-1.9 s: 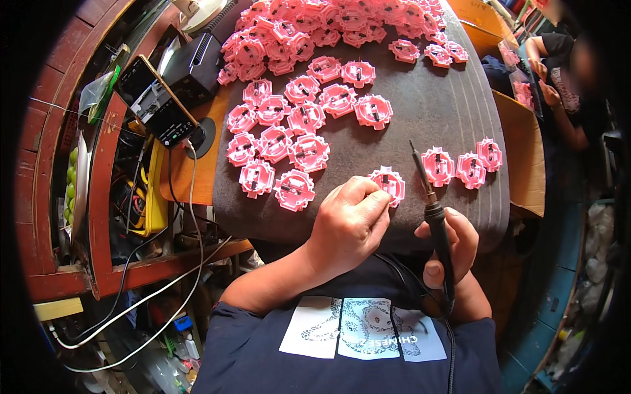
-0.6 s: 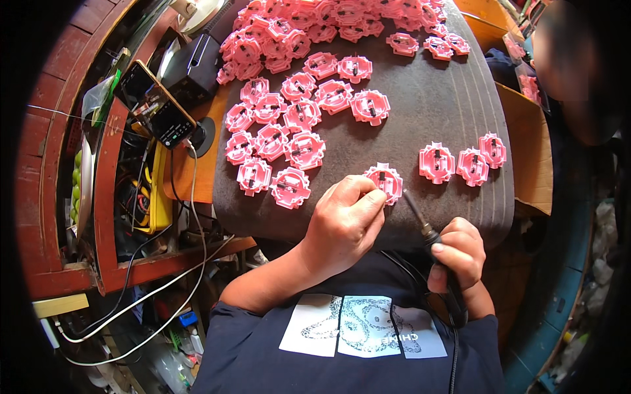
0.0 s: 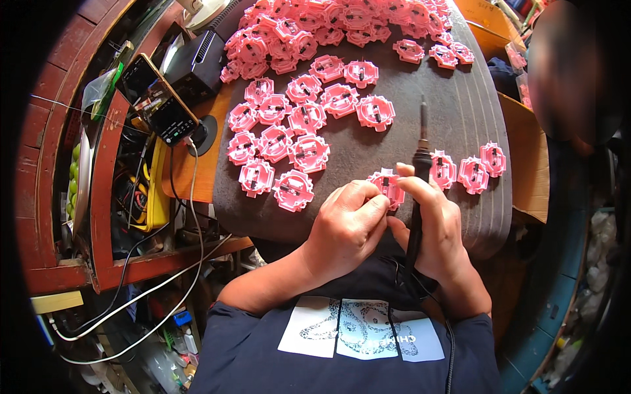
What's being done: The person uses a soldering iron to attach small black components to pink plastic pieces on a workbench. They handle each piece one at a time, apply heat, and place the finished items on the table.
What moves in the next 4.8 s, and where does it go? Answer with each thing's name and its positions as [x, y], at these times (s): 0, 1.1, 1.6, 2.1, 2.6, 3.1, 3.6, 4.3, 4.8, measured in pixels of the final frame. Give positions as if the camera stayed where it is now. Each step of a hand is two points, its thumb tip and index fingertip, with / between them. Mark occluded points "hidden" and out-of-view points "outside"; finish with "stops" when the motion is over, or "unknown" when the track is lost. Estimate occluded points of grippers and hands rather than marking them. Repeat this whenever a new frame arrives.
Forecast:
black soldering iron: [422, 165] [412, 162] [460, 212] [428, 245] [425, 247] [421, 248] [423, 248] [419, 249] [436, 241]
left hand: [381, 211]/[388, 199] [306, 214]/[306, 202] [386, 209]/[392, 197] [379, 207]/[383, 197] stops
right hand: [394, 216]/[401, 177] [393, 208]/[393, 174] [427, 258]/[439, 228] [418, 272]/[425, 253] [417, 272]/[422, 254] [413, 273]/[416, 255] [415, 271]/[418, 254] [412, 272]/[414, 257] [425, 265]/[432, 250]

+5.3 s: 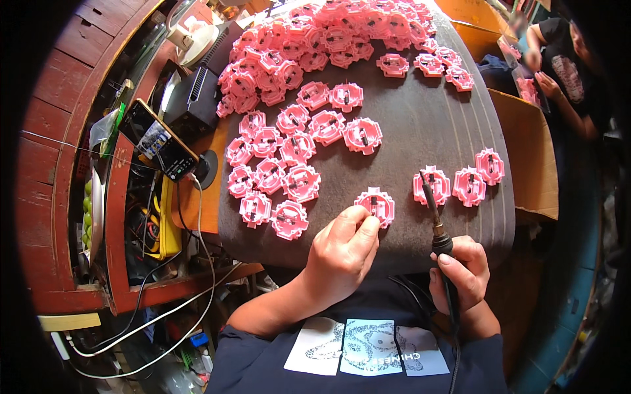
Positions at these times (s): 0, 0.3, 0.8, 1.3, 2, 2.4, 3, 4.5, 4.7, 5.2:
black soldering iron: [443, 247] [442, 229] [411, 175] [406, 174] [401, 171] [443, 163] [410, 196] [402, 207] [400, 205] [420, 264]
pink plastic piece: [374, 208] [374, 208] [374, 208] [374, 208] [375, 207] [408, 193] [412, 189] stops
pink plastic piece: [289, 220] [289, 220] [289, 220] [289, 220] [289, 220] [289, 217] [365, 218] [361, 212] stops
left hand: [375, 231]/[379, 218] [374, 232]/[378, 217] [374, 234]/[378, 216] [375, 234]/[379, 215] [376, 230]/[380, 215] [306, 242]/[298, 226] [370, 242]/[372, 228] [368, 232]/[370, 217] [369, 233]/[372, 220] [369, 234]/[370, 223]
right hand: [426, 266]/[435, 260] [418, 263]/[418, 250] [383, 234]/[390, 189] [382, 232]/[386, 189] [383, 227]/[383, 190] [417, 213]/[420, 176] [386, 236]/[382, 222] [377, 246]/[374, 231] [376, 250]/[376, 229] [414, 282]/[416, 272]

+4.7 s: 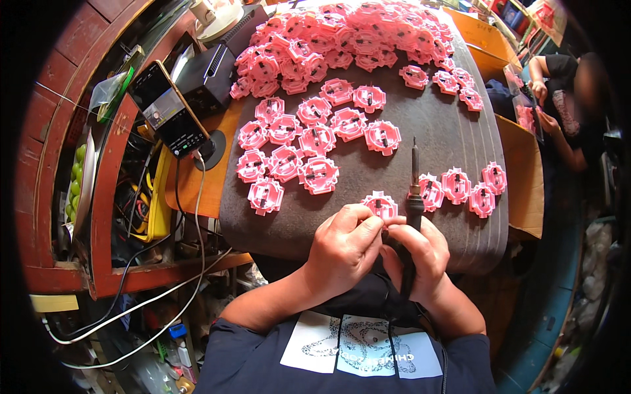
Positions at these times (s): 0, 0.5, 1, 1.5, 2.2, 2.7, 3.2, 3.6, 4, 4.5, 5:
black soldering iron: [414, 207] [427, 264] [421, 267] [418, 269] [431, 229] [424, 188] [419, 188] [412, 184] [411, 185] [411, 181] [454, 180]
pink plastic piece: [379, 210] [378, 211] [379, 211] [378, 210] [379, 210] [379, 211] [379, 211] [380, 210] [379, 211] [382, 209] [426, 182]
pink plastic piece: [318, 174] [318, 174] [318, 174] [318, 174] [318, 174] [318, 174] [318, 174] [318, 174] [318, 174] [318, 174] [354, 201]
left hand: [377, 231]/[383, 219] [377, 233]/[381, 222] [377, 230]/[382, 221] [377, 230]/[382, 221] [377, 231]/[381, 220] [378, 232]/[384, 217] [377, 231]/[382, 218] [376, 231]/[381, 218] [377, 231]/[382, 218] [368, 225]/[373, 211] [364, 222]/[358, 211]
right hand: [385, 248]/[393, 227] [418, 281]/[424, 271] [414, 284]/[417, 273] [411, 286]/[412, 277] [412, 253]/[422, 239] [387, 235]/[403, 200] [385, 236]/[399, 200] [382, 233]/[392, 197] [384, 234]/[391, 199] [386, 229]/[394, 196] [413, 218]/[428, 190]

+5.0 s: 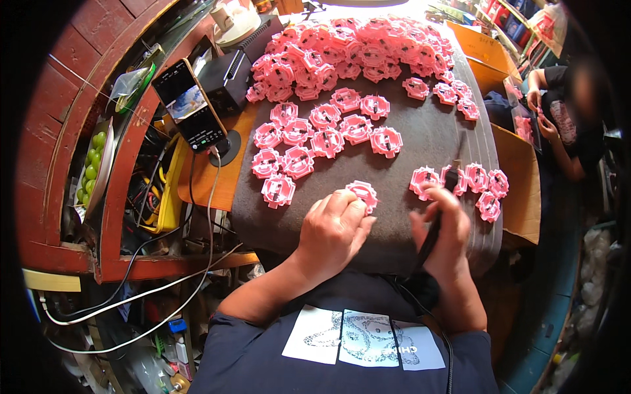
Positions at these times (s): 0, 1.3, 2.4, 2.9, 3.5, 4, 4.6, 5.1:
black soldering iron: [451, 180] [420, 187] [427, 230] [421, 257] [421, 260] [426, 256] [430, 217] [410, 188]
pink plastic piece: [360, 198] [381, 206] stops
left hand: [367, 219]/[363, 208] [384, 225]/[389, 215] [378, 223]/[380, 217] stops
right hand: [413, 216]/[426, 189] [393, 225]/[401, 204] [413, 272]/[430, 235] [416, 271]/[419, 263] [417, 274]/[419, 266] [422, 273]/[425, 262] [409, 242]/[413, 225] [387, 232]/[395, 198]

